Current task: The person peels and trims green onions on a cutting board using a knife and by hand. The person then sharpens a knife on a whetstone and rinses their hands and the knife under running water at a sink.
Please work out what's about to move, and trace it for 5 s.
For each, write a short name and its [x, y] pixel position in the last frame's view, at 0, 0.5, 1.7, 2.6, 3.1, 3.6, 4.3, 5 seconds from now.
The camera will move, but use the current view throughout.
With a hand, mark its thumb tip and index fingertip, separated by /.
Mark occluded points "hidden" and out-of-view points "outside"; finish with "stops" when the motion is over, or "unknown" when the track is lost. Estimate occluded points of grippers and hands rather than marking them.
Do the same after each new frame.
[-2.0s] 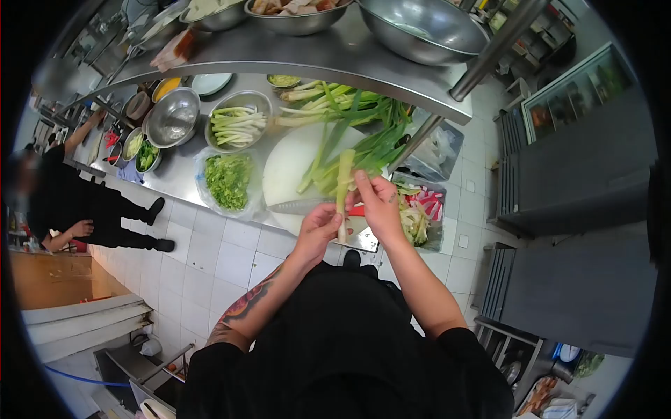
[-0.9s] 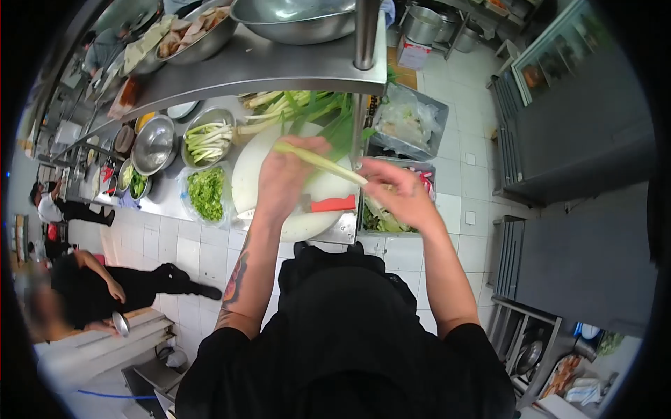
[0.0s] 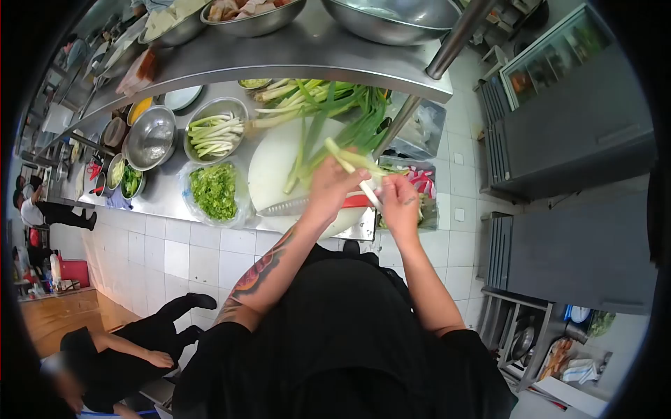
pale green onion stalk: [352, 172] [333, 173] hidden hidden hidden hidden hidden hidden
bunch of green onion leaves: [360, 133] [360, 133] [360, 133] [360, 133] [352, 138] [350, 137] [356, 140] [342, 144]
single green onion leaf: [316, 131] [316, 131] [287, 142] [424, 217] [415, 234] stops
red-handled knife: [304, 205] [304, 205] [312, 205] [320, 203] [325, 202] [368, 225] [393, 226] [422, 213]
left hand: [364, 168]/[355, 147] [322, 158]/[320, 143] [271, 166]/[282, 149] [266, 122]/[258, 103] [328, 172]/[324, 131] [330, 179]/[329, 139] [332, 180]/[334, 139] [326, 177]/[321, 138]
right hand: [387, 175]/[380, 179] [424, 166]/[427, 154] [351, 209]/[349, 194] [432, 219]/[437, 214] [357, 204]/[361, 184] [401, 249]/[401, 232] [407, 270]/[408, 252] [424, 238]/[421, 229]

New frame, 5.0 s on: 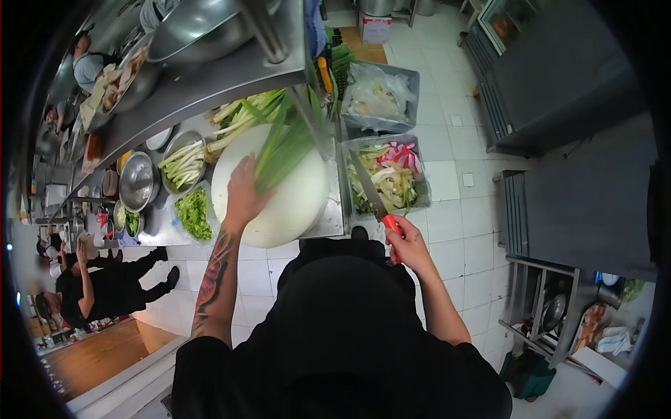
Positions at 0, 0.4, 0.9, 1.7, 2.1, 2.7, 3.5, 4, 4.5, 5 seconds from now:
red-handled knife: [375, 201] [379, 218] [370, 217] [355, 265] [322, 218] hidden hidden hidden hidden hidden
left hand: [270, 185]/[252, 151] [305, 194]/[301, 183] [289, 227]/[291, 220] [257, 357]/[251, 355] [268, 387]/[262, 388] [390, 354]/[397, 356] outside outside outside outside
right hand: [387, 227]/[385, 217] [391, 243]/[386, 228] [383, 243]/[378, 228] [358, 239]/[356, 228] [316, 220]/[312, 200] [245, 388]/[237, 391] [184, 317]/[177, 315] [154, 361]/[153, 363] [179, 390]/[179, 392] outside

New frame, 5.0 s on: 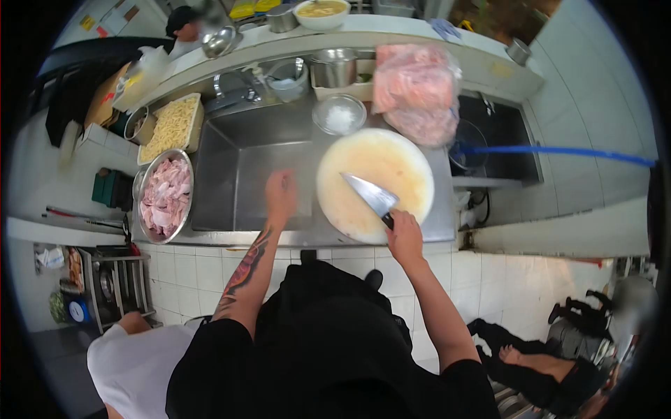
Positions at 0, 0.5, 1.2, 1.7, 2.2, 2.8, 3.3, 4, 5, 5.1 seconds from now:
black-handled chef's knife: [375, 199] [278, 143] [238, 137] [242, 127] [244, 126] [242, 133] [254, 140] [273, 147] [295, 178] [293, 178]
blue-gray whetstone: [228, 102] [228, 102] [228, 102] [228, 102] [228, 102] [228, 102] [228, 102] [231, 101] [249, 132] [251, 140]
left hand: [291, 177]/[292, 168] [242, 132]/[246, 135] [243, 138]/[243, 140] [251, 131]/[249, 136] [249, 129]/[249, 134] [249, 135]/[254, 128] [247, 113]/[250, 109] [231, 105]/[221, 90] [259, 140]/[243, 136] [260, 146]/[244, 143]
right hand: [388, 227]/[393, 211] [285, 160]/[289, 154] [234, 106]/[232, 115] [246, 140]/[259, 138] [247, 140]/[258, 138] [252, 141]/[262, 139] [255, 149]/[264, 143] [276, 158]/[276, 164] [297, 199]/[298, 200] [297, 200]/[297, 201]

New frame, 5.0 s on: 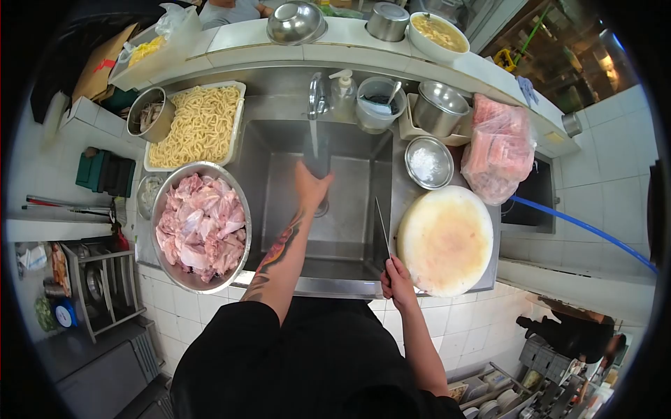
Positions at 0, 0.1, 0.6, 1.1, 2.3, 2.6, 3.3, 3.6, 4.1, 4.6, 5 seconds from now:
black-handled chef's knife: [384, 233] [384, 233] [384, 230] [396, 247] [384, 269] [382, 271] [381, 210] [391, 195] [403, 183] [417, 158] [409, 155]
blue-gray whetstone: [317, 155] [318, 165] [316, 182] [310, 160] [350, 200] [352, 197] [355, 222] [364, 213] [373, 202] [383, 211] [376, 209]
left hand: [332, 171]/[309, 159] [332, 178]/[308, 167] [310, 160]/[309, 162] [306, 153]/[296, 153] [323, 183]/[348, 185] [321, 177]/[342, 168] [337, 185]/[355, 171] [351, 182]/[368, 168] [355, 173]/[367, 153] [367, 182]/[374, 156] [359, 179]/[368, 154]
right hand: [388, 258]/[382, 254] [388, 260]/[383, 258] [389, 257]/[384, 250] [391, 264]/[387, 263] [387, 284]/[406, 289] [385, 286]/[407, 291] [384, 228]/[396, 234] [393, 211]/[402, 219] [401, 201]/[412, 210] [415, 172]/[420, 183] [403, 171]/[408, 183]

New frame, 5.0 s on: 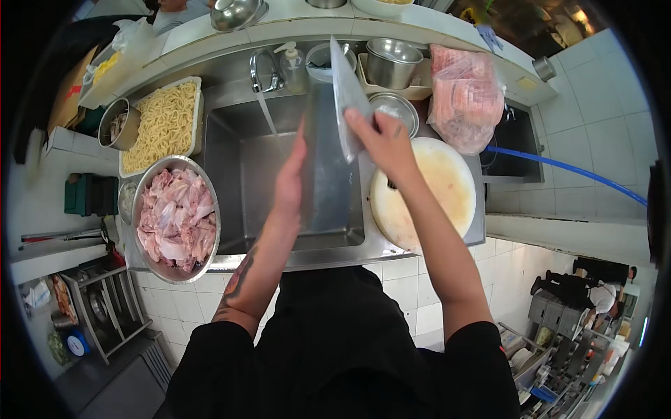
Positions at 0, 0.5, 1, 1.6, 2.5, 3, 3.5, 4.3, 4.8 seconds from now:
black-handled chef's knife: [351, 103] [340, 130] [322, 169] [352, 107] [341, 218] [352, 129] [345, 119] [343, 204] [352, 199]
blue-gray whetstone: [327, 162] [319, 159] [299, 144] [336, 178] [273, 128] [334, 183] [327, 180] [257, 118] [282, 139]
left hand: [299, 133]/[309, 110] [290, 131]/[303, 107] [271, 129]/[286, 108] [302, 151]/[316, 130] [237, 111]/[269, 97] [310, 152]/[321, 128] [299, 153]/[310, 127] [222, 110]/[252, 96] [253, 128]/[275, 111]
right hand: [345, 118]/[359, 133] [338, 144]/[351, 156] [323, 183]/[336, 190] [348, 124]/[357, 143] [347, 233]/[372, 237] [353, 139]/[363, 153] [345, 128]/[360, 144] [352, 220]/[363, 217] [370, 238]/[372, 205]

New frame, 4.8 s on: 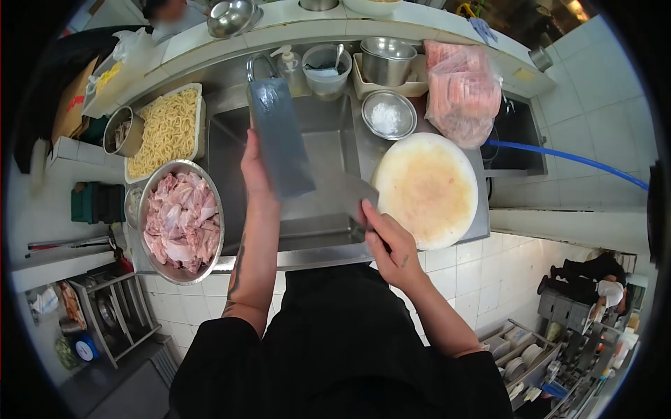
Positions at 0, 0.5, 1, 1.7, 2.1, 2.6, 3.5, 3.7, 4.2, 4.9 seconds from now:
black-handled chef's knife: [348, 193] [360, 215] [334, 181] [330, 193] [315, 191] [280, 177] [265, 186] [294, 201] [284, 169] [305, 185]
blue-gray whetstone: [280, 138] [284, 135] [313, 145] [274, 133] [278, 131] [303, 127] [287, 125] [266, 115] [285, 115] [273, 111]
left hand: [251, 129]/[272, 112] [250, 127]/[270, 107] [279, 138]/[287, 114] [245, 130]/[271, 111] [243, 128]/[275, 107] [250, 119]/[279, 93] [236, 122]/[270, 97] [222, 118]/[257, 92] [237, 129]/[267, 105] [232, 126]/[269, 103]
right hand: [367, 231]/[367, 198] [378, 251]/[376, 227] [358, 223]/[354, 194] [352, 232]/[347, 205] [344, 232]/[335, 202] [317, 222]/[305, 191] [306, 228]/[288, 197] [329, 240]/[317, 212] [321, 215]/[308, 182] [337, 230]/[331, 200]

